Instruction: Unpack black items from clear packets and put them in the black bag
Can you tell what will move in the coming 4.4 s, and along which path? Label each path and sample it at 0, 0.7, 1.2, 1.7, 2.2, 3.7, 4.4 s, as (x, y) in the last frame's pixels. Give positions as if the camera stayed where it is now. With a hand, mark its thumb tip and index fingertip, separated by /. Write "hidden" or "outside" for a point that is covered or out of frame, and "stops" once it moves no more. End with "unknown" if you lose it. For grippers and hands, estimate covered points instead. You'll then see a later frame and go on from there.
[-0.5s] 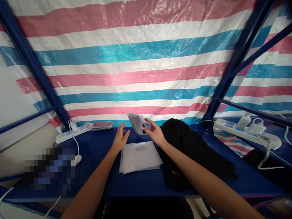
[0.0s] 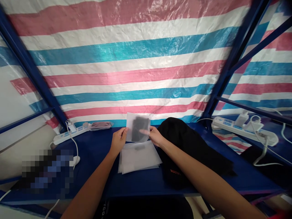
clear plastic packet: (138, 127) (122, 126) (129, 128) (128, 128) (140, 149) (121, 148) (121, 148)
black fabric item: (140, 128) (149, 126) (146, 128) (147, 127) (152, 124) (141, 128) (138, 128)
stack of empty clear packets: (139, 157) (139, 157) (139, 157) (139, 157) (131, 160) (119, 151) (119, 151)
left hand: (128, 130)/(129, 133) (115, 125)/(118, 126) (124, 127)/(125, 126) (121, 126)/(121, 123) (147, 161)/(157, 155) (132, 129)/(132, 124) (131, 128)/(130, 122)
right hand: (141, 131)/(140, 129) (151, 124)/(146, 124) (147, 126)/(145, 127) (149, 125)/(147, 125) (153, 121)/(152, 124) (150, 122)/(148, 123) (145, 127)/(150, 120)

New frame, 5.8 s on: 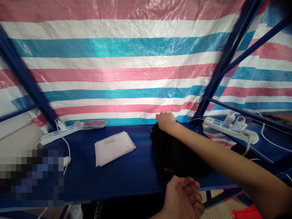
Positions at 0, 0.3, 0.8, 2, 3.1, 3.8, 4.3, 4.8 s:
clear plastic packet: (115, 148) (115, 148) (115, 148) (115, 148) (115, 148) (118, 148) (124, 162) (133, 163)
black fabric item: (178, 147) (177, 148) (181, 147) (192, 125) (185, 146) stops
stack of empty clear packets: (114, 151) (114, 151) (114, 151) (114, 151) (114, 151) (116, 151) (122, 164) (129, 166)
clear packet with black item: (95, 124) (95, 124) (95, 124) (95, 124) (95, 125) (116, 123) (113, 123) (125, 129)
left hand: (185, 178)/(193, 182) (202, 199)/(207, 207) (170, 140)/(162, 124) (166, 128)/(163, 115) (101, 126)/(101, 125) (115, 122)/(115, 121) (113, 123)/(113, 121) (132, 133)/(131, 132)
right hand: (154, 125)/(157, 121) (157, 120)/(160, 116) (166, 129)/(164, 121) (207, 110)/(204, 107) (167, 118)/(166, 117) (119, 136)/(117, 132) (126, 148)/(124, 146) (133, 134)/(131, 130)

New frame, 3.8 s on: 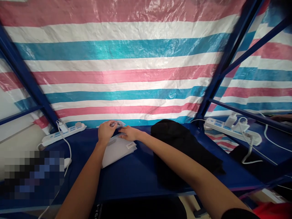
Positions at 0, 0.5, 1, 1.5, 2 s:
clear plastic packet: (118, 150) (124, 163) (133, 164) stops
stack of empty clear packets: (116, 153) (122, 166) (130, 167) stops
clear packet with black item: (116, 124) (114, 124) (125, 130) (130, 128) (132, 131)
left hand: (116, 123)/(116, 122) (113, 124)/(114, 122) (133, 134)/(131, 133) (120, 130)/(122, 128) (131, 132)/(130, 133)
right hand: (119, 137)/(118, 133) (127, 149)/(125, 147) (134, 135)/(131, 131) (141, 130)/(136, 124) (134, 132)/(131, 128)

